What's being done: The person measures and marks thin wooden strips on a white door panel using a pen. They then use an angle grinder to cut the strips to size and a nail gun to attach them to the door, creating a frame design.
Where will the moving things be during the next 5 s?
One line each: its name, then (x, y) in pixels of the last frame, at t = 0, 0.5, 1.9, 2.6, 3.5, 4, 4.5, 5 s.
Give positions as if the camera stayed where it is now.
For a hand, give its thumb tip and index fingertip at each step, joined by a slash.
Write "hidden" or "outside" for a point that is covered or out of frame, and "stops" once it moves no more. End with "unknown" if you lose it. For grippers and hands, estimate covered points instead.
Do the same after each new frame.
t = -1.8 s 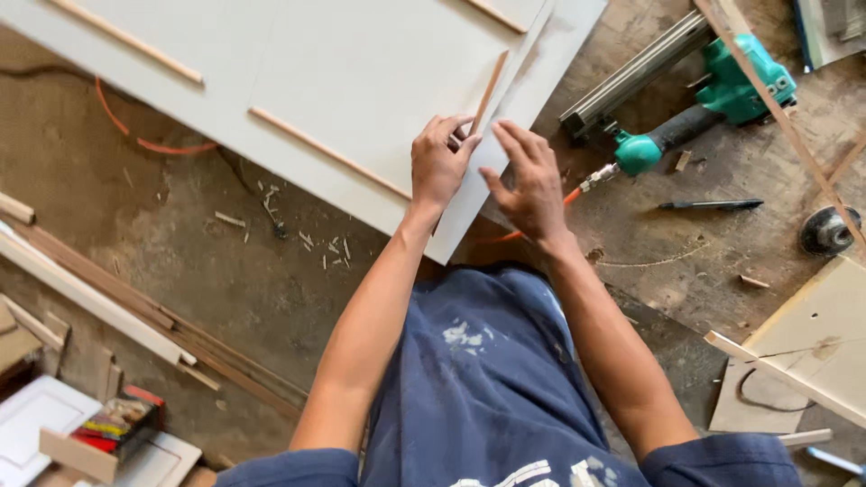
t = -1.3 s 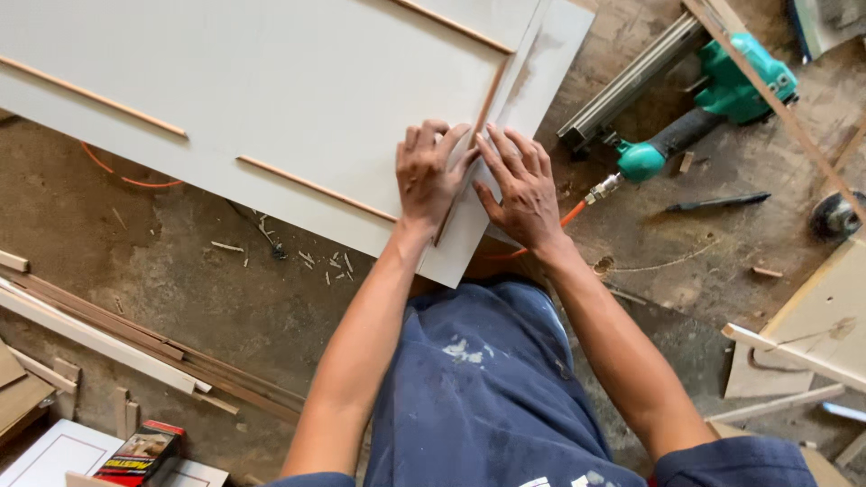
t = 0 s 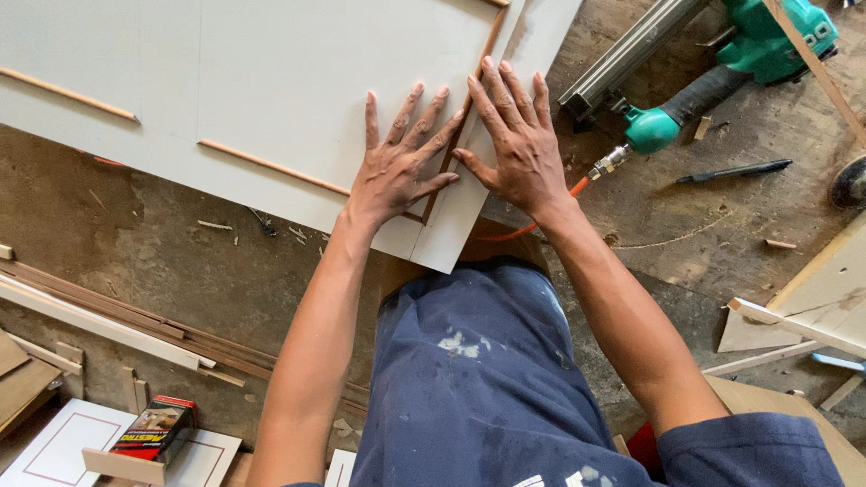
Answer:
short thin wooden strip: (464, 116) (463, 112) (446, 144) (460, 115) (461, 121) (469, 109) (473, 117) (461, 120)
green pneumatic nail gun: (704, 62) (704, 62) (704, 62) (704, 62) (704, 62) (704, 62) (711, 56) (759, 94)
left hand: (462, 177)/(464, 115) (462, 173)/(463, 114) (447, 184)/(456, 122) (450, 182)/(460, 117) (463, 152)/(423, 60) (471, 150)/(442, 47) (473, 158)/(502, 70) (465, 160)/(490, 74)
right hand: (453, 147)/(470, 80) (449, 144)/(469, 76) (442, 147)/(466, 84) (448, 144)/(469, 77) (453, 149)/(469, 81) (481, 134)/(492, 72) (713, 65)/(758, 74) (755, 100)/(767, 103)

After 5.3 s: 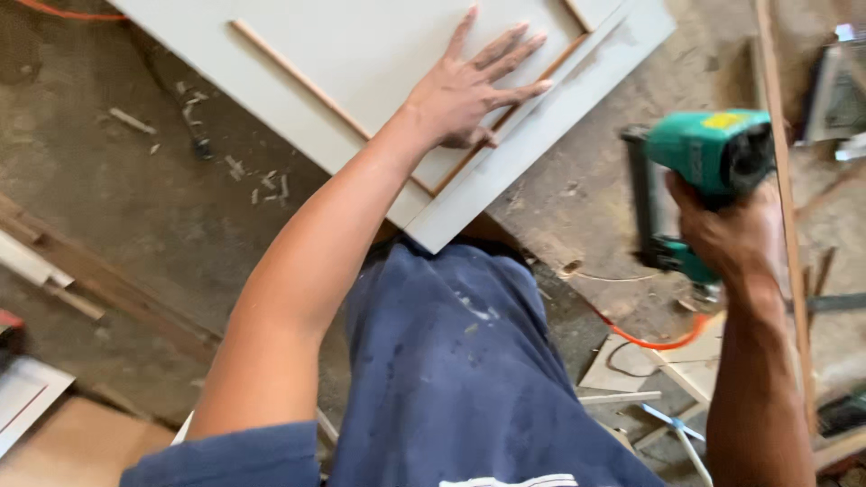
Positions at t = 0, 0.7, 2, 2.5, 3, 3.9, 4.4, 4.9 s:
green pneumatic nail gun: (697, 183) (681, 139) (666, 139) (641, 97) stops
left hand: (495, 147)/(555, 81) (495, 148)/(549, 85) (493, 141)/(545, 66) (494, 136)/(541, 67) stops
right hand: (670, 180)/(699, 207) (659, 137)/(685, 148) (642, 127)/(645, 167) (610, 88)/(623, 145) (600, 85)/(614, 145) (597, 95)/(630, 130) (590, 88)/(610, 117) (590, 86)/(624, 115)

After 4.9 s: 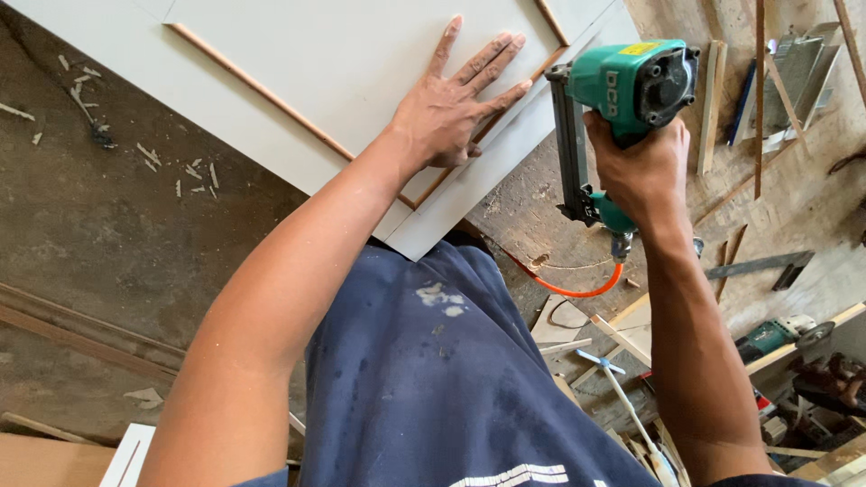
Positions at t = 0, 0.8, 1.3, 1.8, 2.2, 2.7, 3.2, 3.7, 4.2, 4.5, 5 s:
short thin wooden strip: (490, 124) (493, 132) (492, 126) (485, 132) (481, 132) (481, 133) (481, 135) (481, 132) (480, 133) (478, 135) (450, 105)
green pneumatic nail gun: (618, 114) (601, 197) (504, 233) (504, 221) (499, 220) (499, 219) (501, 220) (498, 224) (498, 227) (491, 229) (471, 201)
left hand: (477, 152)/(532, 84) (449, 187)/(468, 92) (464, 158)/(489, 78) (428, 213)/(436, 150) (425, 202)/(406, 141) (417, 221)/(406, 185) (404, 212)/(410, 199) (413, 205)/(409, 212) (414, 208)/(408, 219) (412, 207)/(408, 221) (387, 187)/(384, 198)
right hand: (589, 113)/(621, 145) (576, 196)/(592, 227) (492, 255)/(510, 253) (492, 240)/(507, 241) (487, 242)/(507, 243) (487, 241)/(510, 246) (496, 244)/(515, 247) (488, 254)/(508, 252) (483, 251)/(494, 248) (481, 253)/(496, 257) (464, 230)/(476, 232)

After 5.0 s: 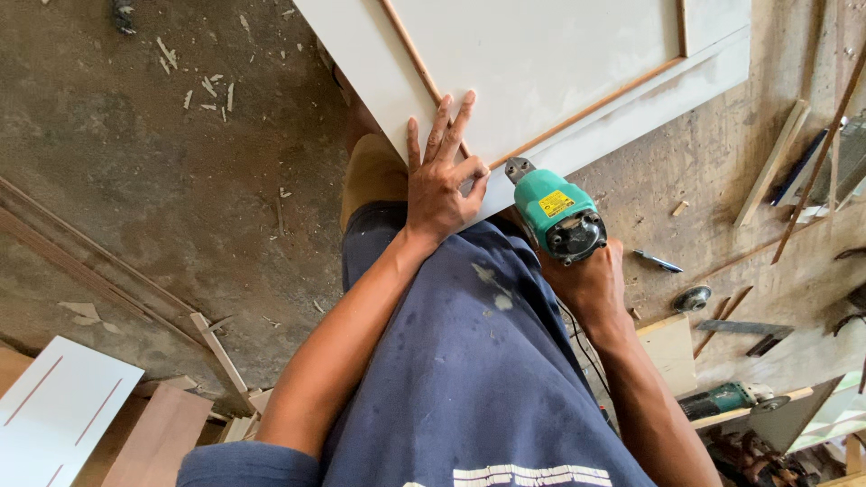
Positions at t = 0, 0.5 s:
short thin wooden strip: (579, 115) (587, 31)
green pneumatic nail gun: (555, 215) (639, 162)
left hand: (483, 174)/(479, 182) (459, 94)/(459, 59)
right hand: (538, 240)/(548, 246) (619, 177)/(636, 168)

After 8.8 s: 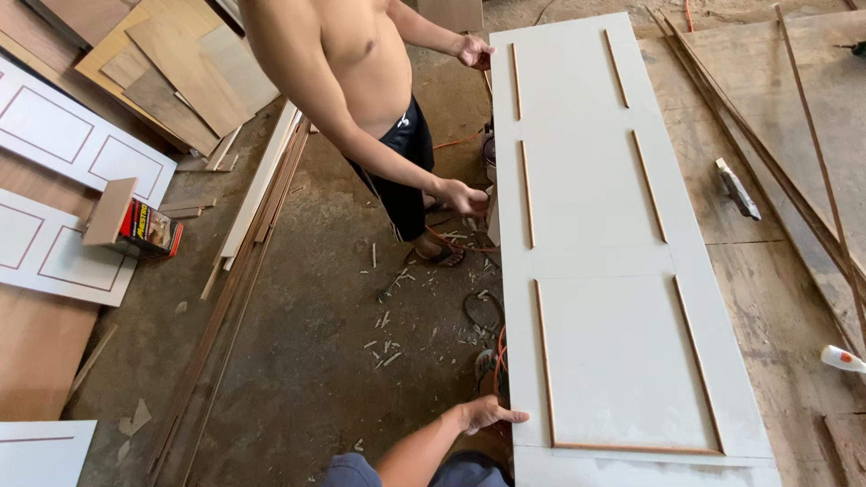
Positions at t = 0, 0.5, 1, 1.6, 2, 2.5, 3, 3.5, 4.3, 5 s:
white door panel: (602, 250) (603, 253) (614, 339) (608, 367) stops
left hand: (527, 418)/(533, 408) (527, 419)/(533, 411) (534, 409)/(520, 401) (621, 447)/(615, 439) (622, 447)/(612, 424) (620, 443)/(613, 415) (619, 442)/(613, 413) (619, 443)/(618, 409) (619, 442)/(617, 406) (632, 445)/(624, 407)

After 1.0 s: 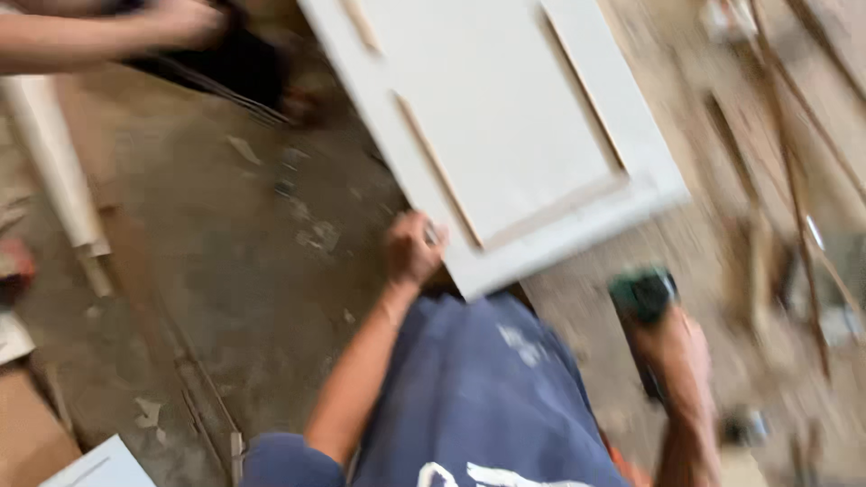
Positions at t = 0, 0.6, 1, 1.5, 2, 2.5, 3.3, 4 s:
green pneumatic nail gun: (643, 311) (639, 269) (606, 244) (596, 248) (598, 259) (596, 251) (595, 246) (640, 289)
white door panel: (494, 115) (499, 148) stops
left hand: (445, 230)/(430, 230) (534, 218)/(527, 214) (536, 218)/(521, 202) (533, 215)/(519, 194) (532, 215)/(518, 192) (533, 215)/(521, 185) (532, 214)/(520, 183) (543, 211)/(526, 180)
right hand: (627, 313)/(646, 336) (622, 274)/(640, 264) (588, 252)/(605, 269) (579, 259)/(591, 265) (589, 279)/(601, 287) (592, 265)/(590, 263) (594, 263)/(592, 258) (613, 290)/(623, 334)

